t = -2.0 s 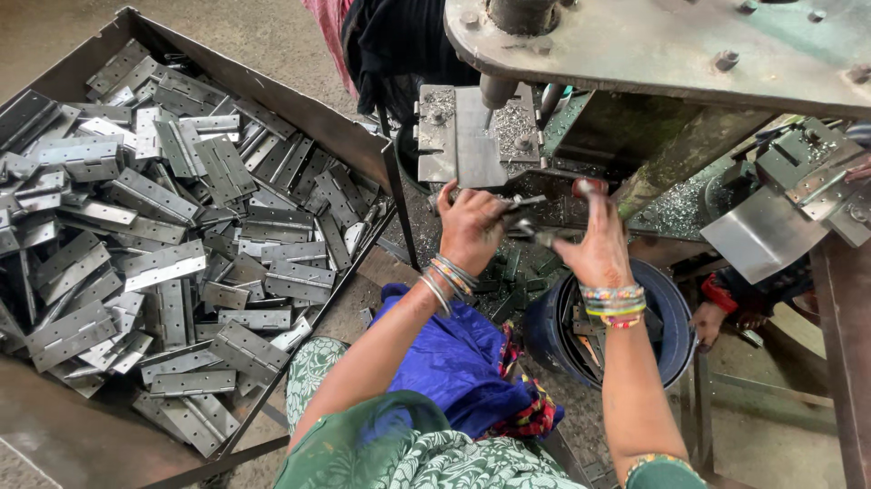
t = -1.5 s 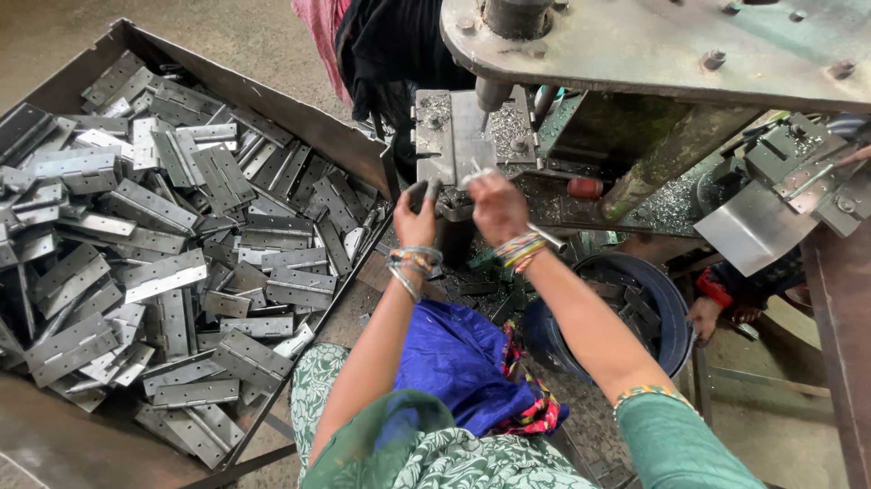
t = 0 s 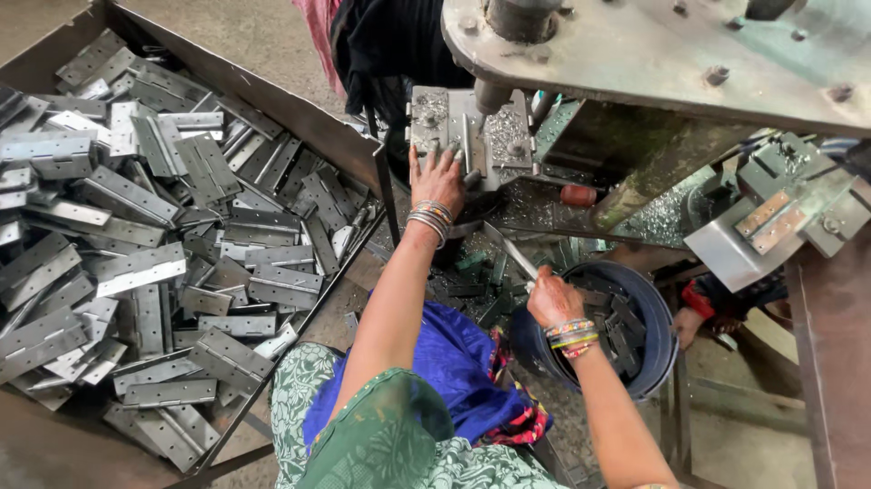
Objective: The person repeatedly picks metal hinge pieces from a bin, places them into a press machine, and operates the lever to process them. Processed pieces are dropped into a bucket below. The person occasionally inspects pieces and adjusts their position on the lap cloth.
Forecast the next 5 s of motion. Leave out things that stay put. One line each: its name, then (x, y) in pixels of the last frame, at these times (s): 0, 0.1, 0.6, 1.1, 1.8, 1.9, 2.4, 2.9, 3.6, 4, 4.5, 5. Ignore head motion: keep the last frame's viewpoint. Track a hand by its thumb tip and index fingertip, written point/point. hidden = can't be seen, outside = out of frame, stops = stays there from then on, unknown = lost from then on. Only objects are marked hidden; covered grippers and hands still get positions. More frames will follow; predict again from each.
steel hinge: (465, 144) (465, 140) (467, 137) (468, 121) (467, 108) (468, 107) (488, 106) stops
steel hinge: (279, 255) (279, 255) (279, 255) (279, 255) (279, 255) (279, 255) (279, 255) (287, 241) (291, 237) (333, 254) (438, 328) (443, 348)
metal press lever: (514, 254) (515, 257) (515, 260) (503, 278) (502, 276) (507, 275) (539, 244) (549, 242) (547, 241) (524, 230) (554, 231) (554, 231)
left hand: (464, 177)/(459, 156) (463, 177)/(458, 156) (476, 191)/(463, 163) (469, 184)/(457, 154) (482, 166)/(463, 134) (480, 173)/(464, 136) (290, 258)/(288, 241) (314, 240)/(324, 234) (322, 232)/(328, 233) (316, 248)/(306, 243) (399, 313)/(391, 307) (405, 323)/(419, 305)
right hand: (539, 285)/(547, 275) (530, 281)/(535, 288) (533, 291)/(541, 283) (508, 313)/(522, 302) (494, 327)/(525, 291) (495, 318)/(526, 286) (547, 267)/(570, 259) (561, 265)/(578, 253) (558, 263)/(574, 251) (514, 269)/(541, 230) (439, 353)/(447, 325) (439, 358)/(429, 345)

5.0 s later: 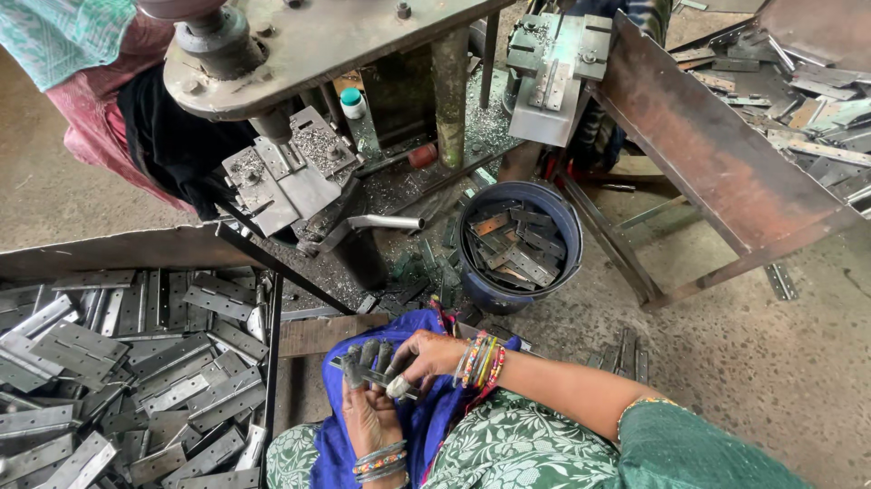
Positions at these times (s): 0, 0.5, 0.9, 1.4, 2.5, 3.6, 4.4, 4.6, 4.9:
steel hinge: (376, 378) (377, 371) (378, 379) (384, 380) (390, 378) (389, 352) stops
left hand: (351, 378)/(354, 353) (346, 374)/(357, 350) (369, 363)/(362, 345) (382, 370)/(366, 347) (393, 372)/(376, 344) (413, 347)/(382, 318) (421, 341)/(392, 310) stops
right hand: (400, 384)/(388, 379) (400, 378)/(390, 370) (401, 381)/(391, 376) (409, 382)/(398, 376) (416, 397)/(406, 380) (430, 378)/(417, 367) (441, 363)/(438, 355) (442, 365)/(447, 356) (442, 364)/(431, 355)

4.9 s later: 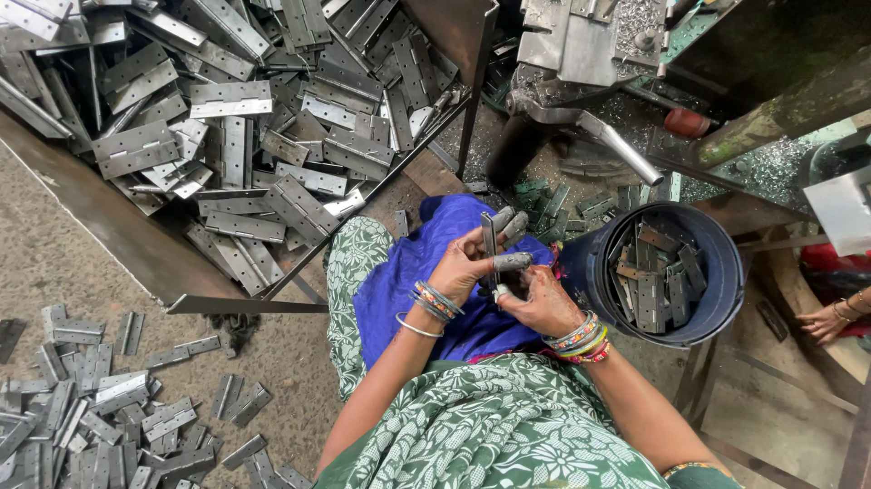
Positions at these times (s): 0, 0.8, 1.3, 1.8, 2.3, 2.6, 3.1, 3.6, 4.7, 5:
steel hinge: (491, 251) (494, 208) (564, 80) (560, 87) (557, 77) (557, 77) (563, 67) (564, 59) (577, 24) (574, 27)
metal press lever: (626, 152) (626, 152) (626, 152) (611, 188) (576, 211) (587, 205) (584, 207) (569, 219) (563, 230) (581, 208)
left hand: (506, 262)/(508, 222) (463, 198)/(482, 195) (525, 154)/(513, 127) (542, 127)/(544, 85) (538, 120)/(542, 82) (537, 124)/(543, 86) (544, 117)/(545, 83) (549, 113)/(549, 72) (573, 78)/(560, 42) (565, 83)/(560, 43)
right hand: (499, 294)/(497, 280) (508, 269)/(492, 229) (554, 129)/(556, 97) (602, 232)/(618, 224) (576, 260)/(591, 251) (586, 256)/(602, 241) (587, 250)/(594, 244) (571, 256)/(581, 248) (559, 258)/(566, 254) (585, 248)/(594, 243)

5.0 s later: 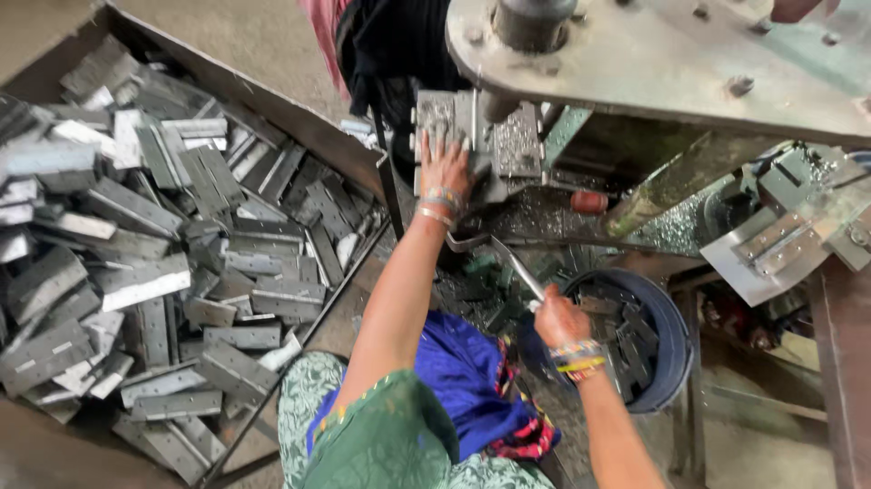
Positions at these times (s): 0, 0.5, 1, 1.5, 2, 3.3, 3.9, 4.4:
steel hinge: (474, 121) (477, 179) (496, 210) (476, 167) (474, 163) (473, 147) (474, 132) (474, 125)
left hand: (478, 167)/(465, 135) (469, 216)/(485, 194) (459, 212)/(458, 195) (478, 209)/(465, 181) (473, 203)/(465, 173) (466, 186)/(463, 164) (464, 173)/(467, 150) (473, 165)/(464, 143)
right hand: (537, 305)/(545, 299) (521, 285)/(536, 268) (514, 220)/(518, 198) (513, 225)/(501, 194) (529, 303)/(542, 283) (522, 298)/(527, 293) (535, 295)/(544, 271) (548, 283)/(551, 274)

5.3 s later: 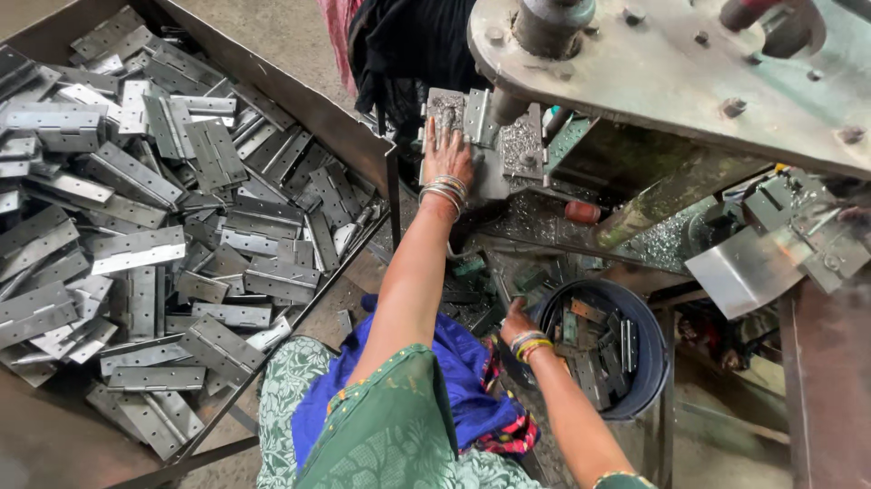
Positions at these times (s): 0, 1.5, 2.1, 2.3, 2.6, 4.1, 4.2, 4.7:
steel hinge: (282, 281) (282, 281) (282, 281) (282, 281) (282, 281) (283, 255) (283, 254) (332, 240)
metal press lever: (501, 288) (520, 275) stops
blue cloth: (456, 376) (456, 376) (363, 416) (367, 417) (387, 421) (353, 424) stops
left hand: (468, 155)/(468, 131) (339, 353)/(327, 324) (238, 330)/(184, 300) (232, 375)/(198, 348) (257, 387)/(251, 355) (285, 258)/(294, 262) (280, 261)/(294, 262) (322, 253)/(318, 241)
right hand: (514, 317)/(527, 294) (520, 346)/(533, 326) (500, 411)/(482, 396) (501, 438)/(490, 430) (537, 483)/(531, 469) (395, 377)/(382, 371) (396, 376)/(382, 370) (395, 297)/(391, 277)

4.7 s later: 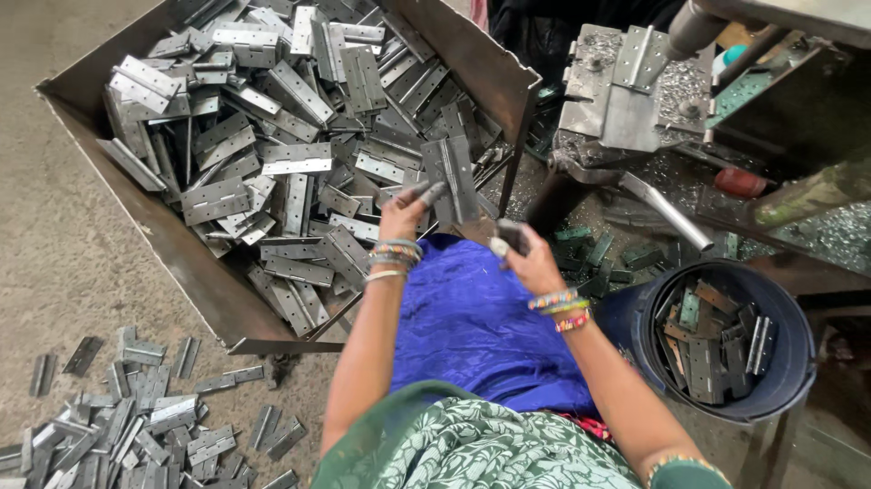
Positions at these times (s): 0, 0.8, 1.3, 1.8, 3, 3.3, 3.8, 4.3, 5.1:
steel hinge: (450, 179) (481, 199) (487, 205) (492, 214) (490, 223) (492, 222) (494, 229) (502, 215) (601, 30)
left hand: (436, 193)/(433, 181) (472, 212)/(466, 209) (462, 215)/(462, 203) (449, 219)/(423, 194) (456, 214)/(412, 187) (453, 220)/(412, 187) (459, 220)/(410, 190) (447, 216)/(403, 186) (466, 270)/(442, 253)
right hand: (498, 246)/(497, 227) (502, 225)/(506, 217) (509, 225)/(507, 215) (508, 237)/(497, 235) (510, 247)/(498, 243) (512, 244)/(501, 242) (518, 251)/(505, 247) (516, 235)/(508, 235) (591, 68)/(596, 71)

